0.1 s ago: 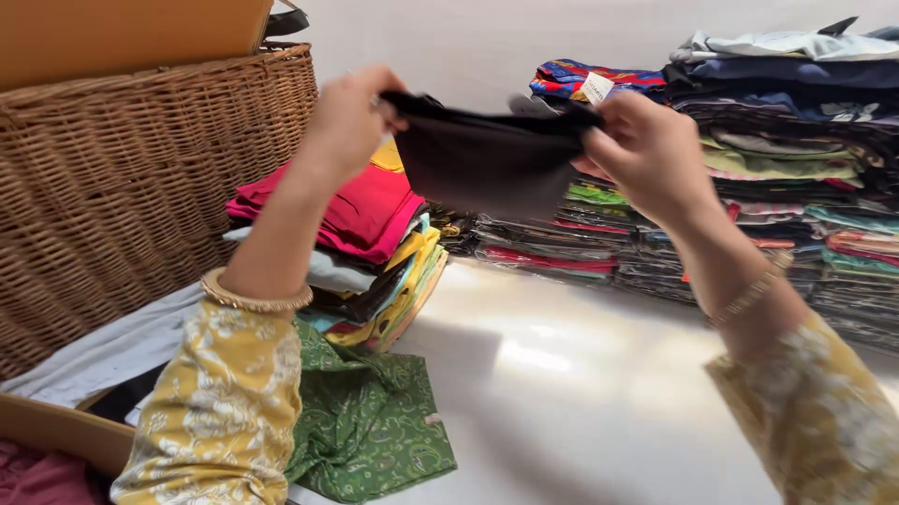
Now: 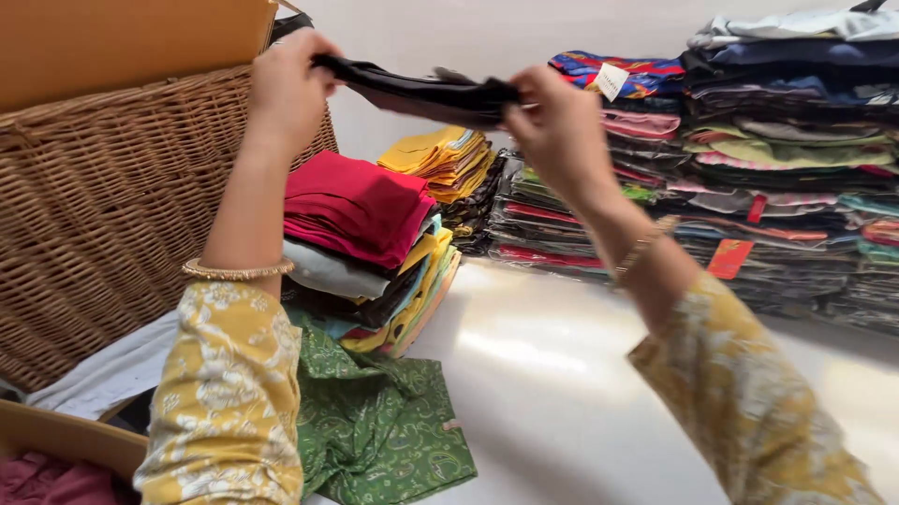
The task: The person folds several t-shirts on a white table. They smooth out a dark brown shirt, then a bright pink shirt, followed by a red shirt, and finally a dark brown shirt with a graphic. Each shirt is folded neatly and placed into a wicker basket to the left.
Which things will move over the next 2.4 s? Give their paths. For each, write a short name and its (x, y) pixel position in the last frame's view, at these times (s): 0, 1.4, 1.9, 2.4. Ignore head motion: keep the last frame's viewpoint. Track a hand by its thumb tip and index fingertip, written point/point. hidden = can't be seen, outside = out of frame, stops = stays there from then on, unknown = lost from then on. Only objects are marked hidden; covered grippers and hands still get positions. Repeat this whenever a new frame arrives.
dark brown t-shirt with graphic: (419, 95) (381, 171) stops
green patterned garment: (379, 421) (364, 376) (739, 362) (768, 384)
left hand: (331, 76)/(341, 65) (413, 326)/(411, 322) (667, 274)/(680, 267) (732, 312)/(749, 265)
right hand: (505, 110)/(507, 93) (668, 319)/(660, 320) (767, 318)/(762, 306) (836, 307)/(834, 292)

